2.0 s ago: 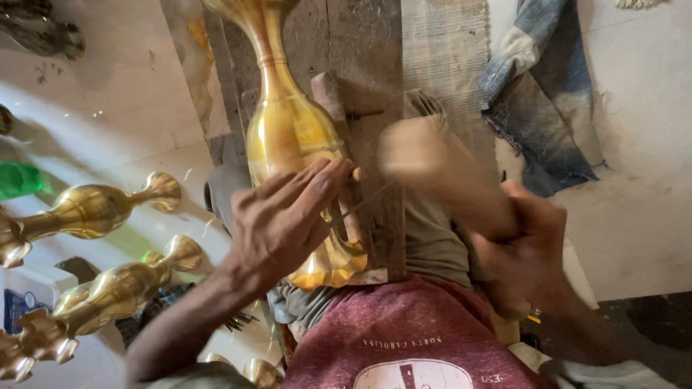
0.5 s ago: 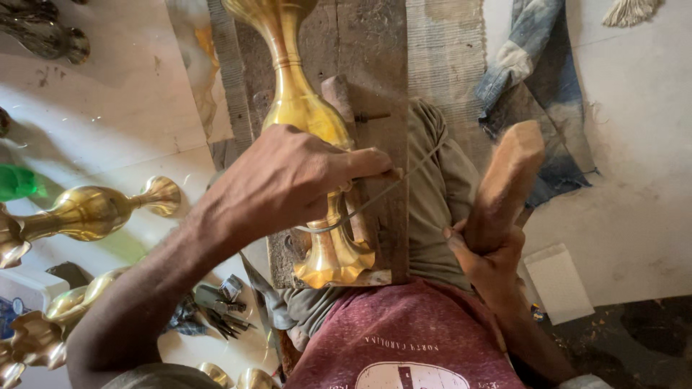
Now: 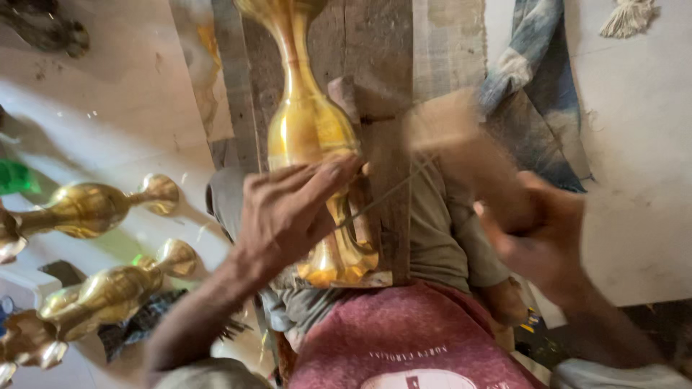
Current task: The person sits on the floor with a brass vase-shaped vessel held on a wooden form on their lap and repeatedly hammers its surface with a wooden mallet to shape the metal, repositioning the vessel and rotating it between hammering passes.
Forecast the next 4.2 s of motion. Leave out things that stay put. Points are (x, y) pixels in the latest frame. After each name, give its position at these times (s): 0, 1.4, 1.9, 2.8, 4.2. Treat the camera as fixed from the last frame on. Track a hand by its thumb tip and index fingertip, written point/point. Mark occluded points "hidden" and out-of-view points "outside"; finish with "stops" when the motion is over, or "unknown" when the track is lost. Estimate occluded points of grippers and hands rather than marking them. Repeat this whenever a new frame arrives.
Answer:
brass vase with scalloped rim: (311, 138) (328, 123) (327, 130) (337, 120) (349, 116)
wooden mallet stick: (476, 162) (515, 199) (472, 153) (473, 172) (417, 143)
small metal chisel: (361, 169) (399, 173) (369, 158) (385, 155) hidden
left hand: (323, 175)/(355, 154) (364, 163)/(395, 162) (325, 176)/(360, 145) (366, 156)/(387, 143) (338, 174)/(345, 158)
right hand: (482, 206)/(493, 199) (463, 226)/(468, 231) (518, 200)/(534, 180) (489, 210)/(502, 203) (533, 170)/(543, 134)

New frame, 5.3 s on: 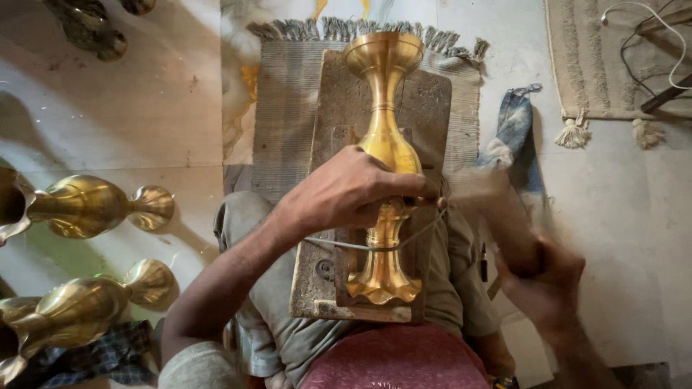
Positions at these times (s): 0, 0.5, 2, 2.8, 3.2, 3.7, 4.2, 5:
brass vase with scalloped rim: (386, 164) (388, 165) (403, 165) (403, 177) (400, 165) (385, 158) (357, 166) (332, 178)
wooden mallet stick: (500, 221) (497, 191) (576, 204) (450, 154) (374, 214) (485, 252) (438, 239) (428, 231)
small metal chisel: (430, 200) (420, 197) (436, 203) (383, 193) (346, 179) (345, 221) (360, 201) hidden
left hand: (395, 196)/(437, 190) (378, 204)/(415, 183) (411, 209)/(440, 194) (362, 207)/(377, 190) (343, 199)/(330, 186) (359, 231)/(344, 213) (368, 211)/(359, 182) (371, 224)/(396, 205)
right hand: (496, 255)/(513, 248) (527, 241)/(535, 215) (528, 234)/(541, 233) (536, 218)/(545, 181) (479, 241)/(473, 204) (429, 276)/(436, 274) (406, 297)/(405, 286) (451, 264)/(461, 252)

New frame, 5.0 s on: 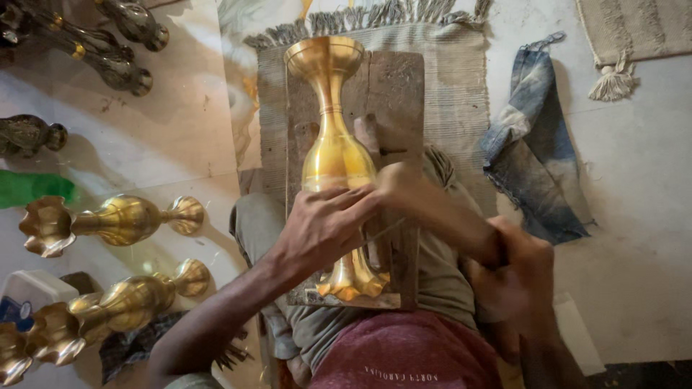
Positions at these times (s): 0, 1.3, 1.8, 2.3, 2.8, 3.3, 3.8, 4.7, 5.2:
brass vase with scalloped rim: (338, 171) (338, 164) (340, 164) (339, 167) (343, 170) (342, 176) (347, 162) (348, 163) (354, 166)
wooden mallet stick: (441, 214) (482, 193) (475, 176) (424, 194) (421, 156) (415, 168) (474, 200) (442, 191) (423, 180)
small metal chisel: hidden (398, 194) (392, 189) (380, 187) (367, 185) (372, 193) (399, 189) (383, 194) hidden
left hand: (370, 213)/(389, 191) (363, 206)/(404, 184) (358, 198)/(396, 179) (348, 215)/(377, 193) (340, 202)/(359, 180) (340, 207)/(359, 187) (353, 197)/(400, 180) (367, 202)/(389, 175) (340, 213)/(354, 196)
right hand: (470, 248)/(479, 234) (442, 235)/(451, 228) (450, 230)/(460, 220) (475, 230)/(485, 209) (476, 207)/(489, 186) (477, 207)/(487, 187) (461, 246)/(470, 235) (473, 231)/(485, 217) (498, 212)/(506, 184)

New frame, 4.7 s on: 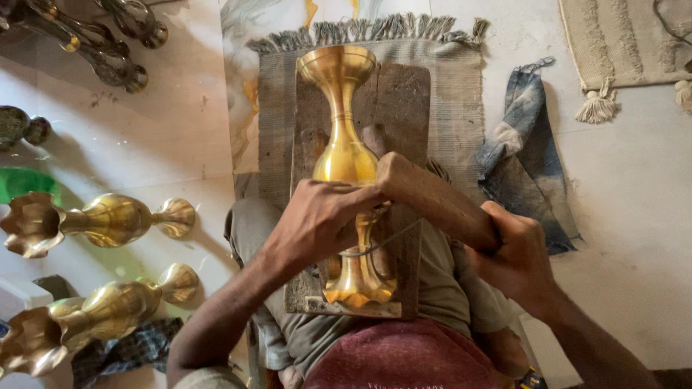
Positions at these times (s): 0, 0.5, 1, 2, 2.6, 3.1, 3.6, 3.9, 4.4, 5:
brass vase with scalloped rim: (346, 171) (350, 174) (357, 166) (368, 166) (363, 167) (373, 166) (378, 161) stops
wooden mallet stick: (438, 202) (424, 191) (430, 193) (534, 211) (481, 179) (501, 202) (531, 207) (522, 200) (491, 173) (514, 191)
small metal chisel: (383, 203) hidden hidden (413, 198) (367, 193) (404, 199) (425, 201) (420, 196) (412, 195) (402, 194)
left hand: (367, 210)/(390, 185) (339, 220)/(354, 203) (345, 213)/(358, 206) (375, 197)/(413, 182) (357, 202)/(360, 180) (394, 196)/(404, 186) (384, 204)/(424, 189) (395, 196)/(424, 180) (370, 198)/(380, 178) (385, 192)/(401, 178)
right hand: (467, 242)/(479, 229) (496, 224)/(505, 197) (502, 227)/(506, 205) (511, 241)/(519, 233) (552, 211)/(564, 184) (558, 231)/(564, 202) (540, 243)/(560, 219) (561, 231)/(573, 212) (585, 211)/(578, 177) (590, 220)/(593, 195)

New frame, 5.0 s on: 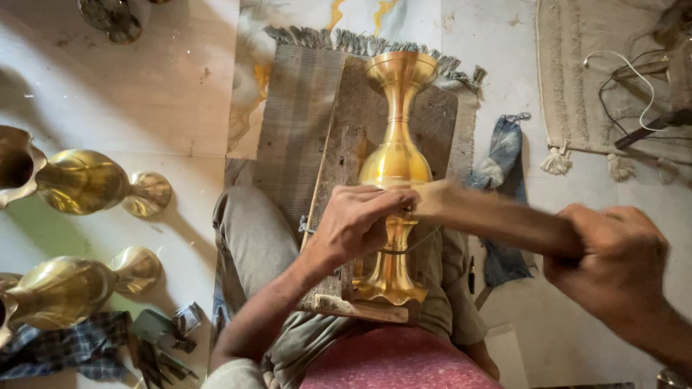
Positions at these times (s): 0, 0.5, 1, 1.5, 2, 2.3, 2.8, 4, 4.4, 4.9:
brass vase with scalloped rim: (395, 173) (402, 173) (394, 173) (395, 185) (393, 173) (402, 174) (410, 175) (402, 178) (399, 170) (379, 166)
wooden mallet stick: (497, 219) (512, 229) (487, 211) (475, 188) (494, 203) (502, 227) (560, 222) (415, 175) (392, 198) (396, 276)
small metal chisel: (409, 205) (430, 212) (398, 205) hidden hidden hidden (423, 209) (356, 210) (343, 211) (325, 213)
left hand: (390, 202)/(413, 190) (405, 216)/(439, 200) (395, 207)/(406, 198) (360, 203)/(373, 189) (376, 197)/(392, 191) (383, 210)/(409, 199) (389, 211)/(426, 200) (361, 217)/(357, 196) (351, 208)/(350, 193) (342, 222)/(326, 208)
right hand: (557, 252)/(563, 231) (547, 257)/(557, 250) (546, 247)/(550, 224) (552, 224)/(554, 193) (559, 232)/(564, 202) (576, 264)/(581, 247) (544, 245)/(564, 246) (523, 200)/(546, 184) (479, 227)/(476, 198) (410, 291)/(419, 274)

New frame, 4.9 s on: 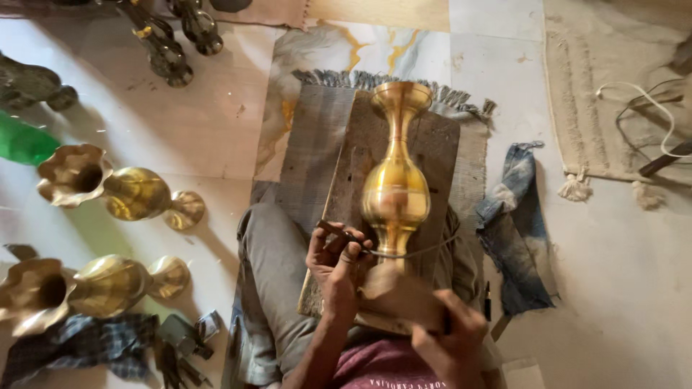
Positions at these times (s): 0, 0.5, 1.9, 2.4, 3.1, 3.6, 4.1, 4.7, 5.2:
brass vase with scalloped rim: (396, 192) (364, 197) (337, 193) (336, 193) (334, 201) (334, 200) (336, 203) (341, 197) (344, 193)
wooden mallet stick: (409, 299) (441, 257) (431, 281) (446, 276) (476, 251) (430, 238) (438, 234) (438, 271) (434, 268)
small metal chisel: (339, 232) (355, 223) (409, 226) (411, 233) (400, 227) hidden hidden (399, 218) (402, 231)
left hand: (355, 241)/(341, 228) (367, 243)/(360, 218) (389, 229)/(414, 222) (395, 239)/(419, 227) (370, 222)/(399, 216) (354, 243)/(373, 224) (344, 235)/(367, 221) (368, 226)/(399, 208) (377, 219)/(406, 226)
right hand: (423, 315)/(433, 298) (407, 303)/(410, 288) (418, 316)/(428, 310) (413, 308)/(418, 310) (440, 283)/(446, 281) (474, 269)/(481, 252) (464, 268)/(477, 254) (439, 314)/(453, 303) (436, 295)/(449, 296)

